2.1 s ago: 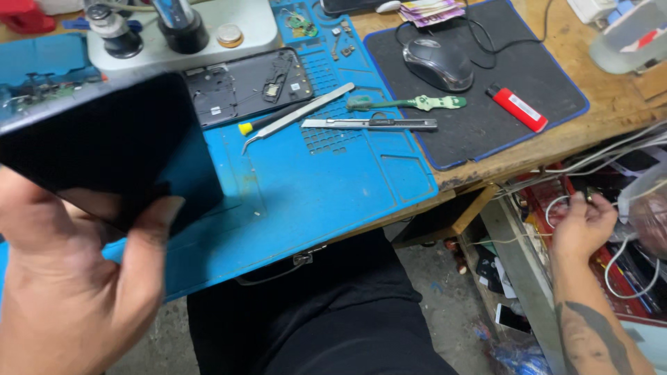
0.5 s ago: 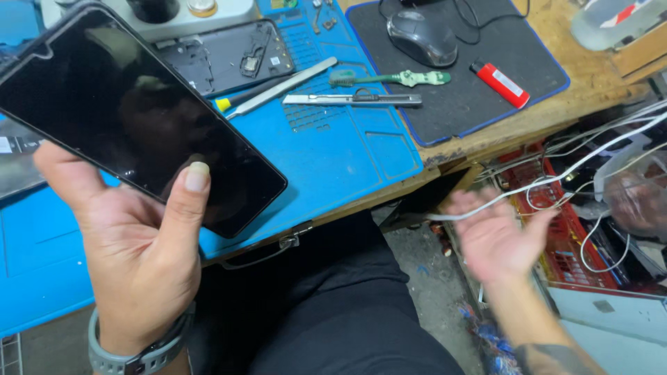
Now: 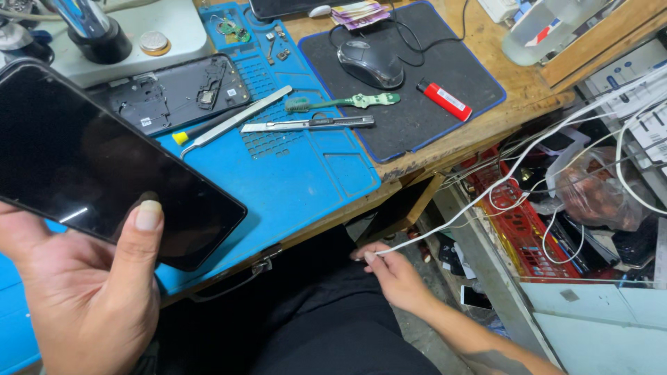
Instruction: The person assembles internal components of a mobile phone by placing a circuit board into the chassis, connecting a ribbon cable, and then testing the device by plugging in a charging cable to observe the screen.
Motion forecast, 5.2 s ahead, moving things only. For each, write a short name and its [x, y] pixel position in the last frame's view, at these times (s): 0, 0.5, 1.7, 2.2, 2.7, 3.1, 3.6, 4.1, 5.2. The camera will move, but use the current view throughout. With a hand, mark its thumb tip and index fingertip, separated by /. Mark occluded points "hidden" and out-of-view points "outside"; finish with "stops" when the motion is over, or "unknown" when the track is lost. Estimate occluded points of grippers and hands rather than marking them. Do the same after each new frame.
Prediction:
black smartphone with open back: [104, 167] [87, 165] [129, 158] [135, 162] [139, 167] [144, 166] [140, 167] [126, 163] [152, 153]
white charging cable: [474, 202] [421, 236] [314, 291] [296, 226] [236, 214] [226, 218] [227, 215] [231, 216] [276, 293]
left hand: [149, 215]/outside [152, 203]/[22, 153] [118, 176]/[86, 125] [125, 175]/[93, 129] [124, 181]/[107, 139] [130, 183]/[113, 142] [133, 182]/[96, 142] [148, 189]/[72, 143] [160, 192]/[76, 118]
right hand: [365, 253]/[354, 255] [382, 250]/[371, 254] [329, 298]/[314, 270] [334, 235]/[306, 209] [259, 212]/[262, 193] [256, 215]/[261, 201] [258, 214]/[263, 201] [259, 214]/[264, 201] [235, 155]/[225, 150]

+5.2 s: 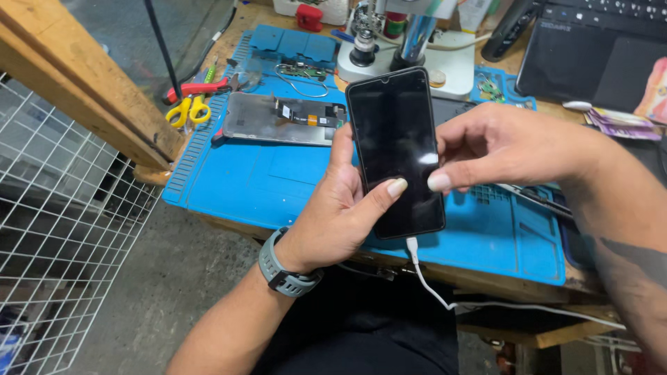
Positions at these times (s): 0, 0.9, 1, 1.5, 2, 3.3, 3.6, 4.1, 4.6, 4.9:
left hand: [398, 183]/[381, 112] [401, 184]/[384, 114] [393, 174]/[383, 114] [380, 206]/[378, 119] stops
right hand: [443, 185]/[432, 176] [432, 197]/[408, 173] [432, 196]/[405, 168] [432, 200]/[405, 176] [436, 207]/[404, 179] [438, 209]/[404, 178] [438, 210]/[403, 178] [437, 209]/[407, 182] stops

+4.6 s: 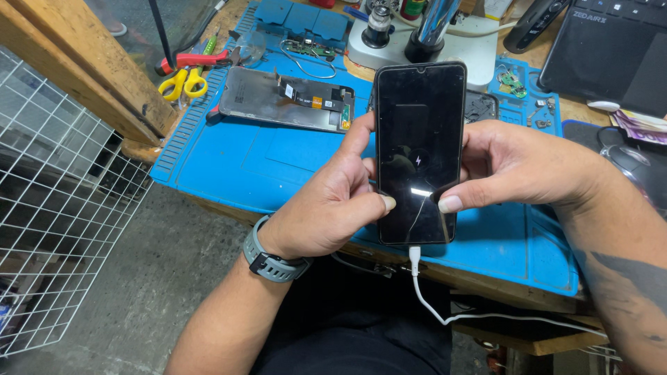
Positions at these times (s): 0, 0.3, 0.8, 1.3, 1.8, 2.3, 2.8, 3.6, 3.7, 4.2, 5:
black smartphone with open back: [419, 152] [419, 152] [418, 152] [410, 140] [409, 142] [409, 144] [411, 145] [419, 151] stops
left hand: [388, 202]/[394, 108] [388, 201]/[392, 107] [391, 201]/[396, 106] [399, 190]/[392, 102] [395, 194]/[390, 105] [397, 194]/[392, 105] [397, 195]/[389, 102] [403, 199]/[409, 105] [402, 198]/[407, 106] [403, 200]/[413, 105] [403, 200]/[402, 110]
right hand: [450, 208]/[418, 180] [448, 207]/[418, 181] [447, 208]/[419, 181] [479, 132]/[453, 132] [468, 134]/[449, 132] [468, 138]/[456, 135] [471, 138]/[457, 137] [483, 83]/[466, 84] [483, 81]/[467, 84] [482, 84]/[466, 84] [479, 85]/[466, 87]

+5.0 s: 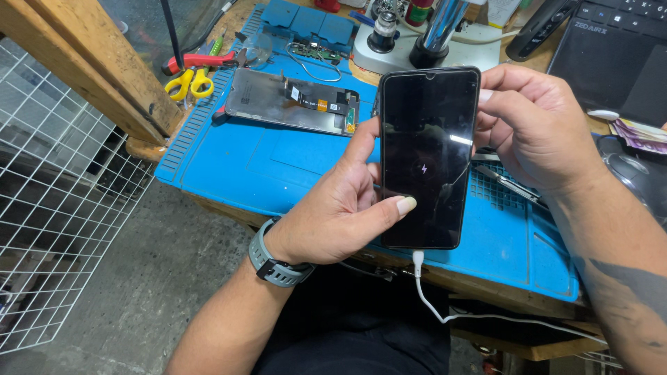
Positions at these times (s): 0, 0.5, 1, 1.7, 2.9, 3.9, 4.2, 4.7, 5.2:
right hand: [483, 92]/[470, 94] [483, 93]/[468, 91] [480, 97]/[468, 99] [475, 98]/[458, 98] [474, 101]/[459, 102] [473, 103]/[459, 105] stops

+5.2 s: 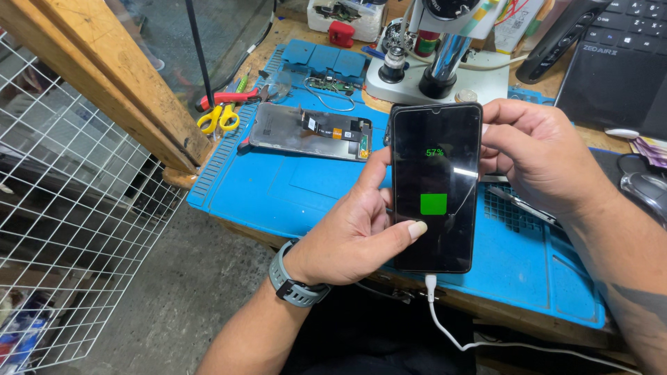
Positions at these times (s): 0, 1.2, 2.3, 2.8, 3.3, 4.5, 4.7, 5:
black smartphone with open back: [435, 189] [379, 140] [400, 214] [398, 220] [396, 219] [396, 213] stops
thin black antenna wire: hidden hidden [481, 136] [481, 136] [481, 136] [457, 130] [453, 129] [451, 121]
left hand: [419, 229]/[417, 145] [387, 171]/[353, 120] [326, 211]/[357, 191] [349, 250]/[358, 194] [357, 247]/[362, 187] [428, 109]/[433, 96] [420, 133]/[433, 91] [425, 138]/[427, 95]
right hand: [480, 131]/[469, 129] [465, 172]/[441, 166] [483, 252]/[459, 225] [470, 275]/[453, 235] [471, 288]/[451, 245] [466, 151]/[457, 130] [477, 154]/[477, 132] [480, 149]/[493, 124]

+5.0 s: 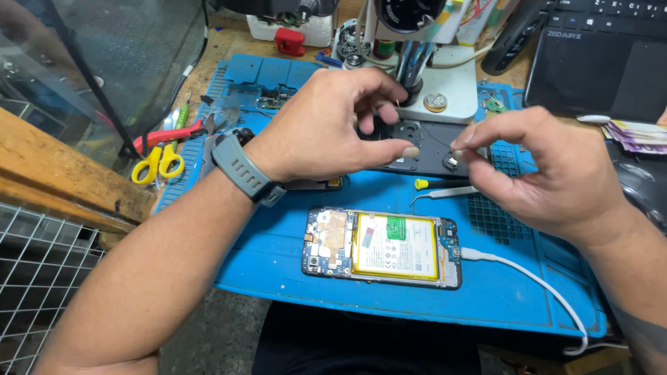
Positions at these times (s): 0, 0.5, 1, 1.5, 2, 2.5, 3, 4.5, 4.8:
thin black antenna wire: [429, 136] [435, 108] [440, 128] [445, 148] [456, 149] [454, 152] [455, 158] [460, 233] [458, 237]
left hand: [402, 155]/[397, 105] [444, 140]/[458, 126] [421, 150]/[443, 136] [429, 150]/[421, 136] [444, 153]/[442, 139] [443, 162]/[446, 142] [441, 167]/[444, 152] [426, 243]/[427, 235] [425, 242]/[423, 235]
right hand: [463, 161]/[475, 135] [466, 165]/[485, 138] [495, 179]/[493, 135] [452, 171]/[462, 148] [460, 164]/[466, 154] [469, 163]/[470, 158] [466, 169]/[471, 163] [475, 266]/[468, 244] [472, 264]/[463, 248]

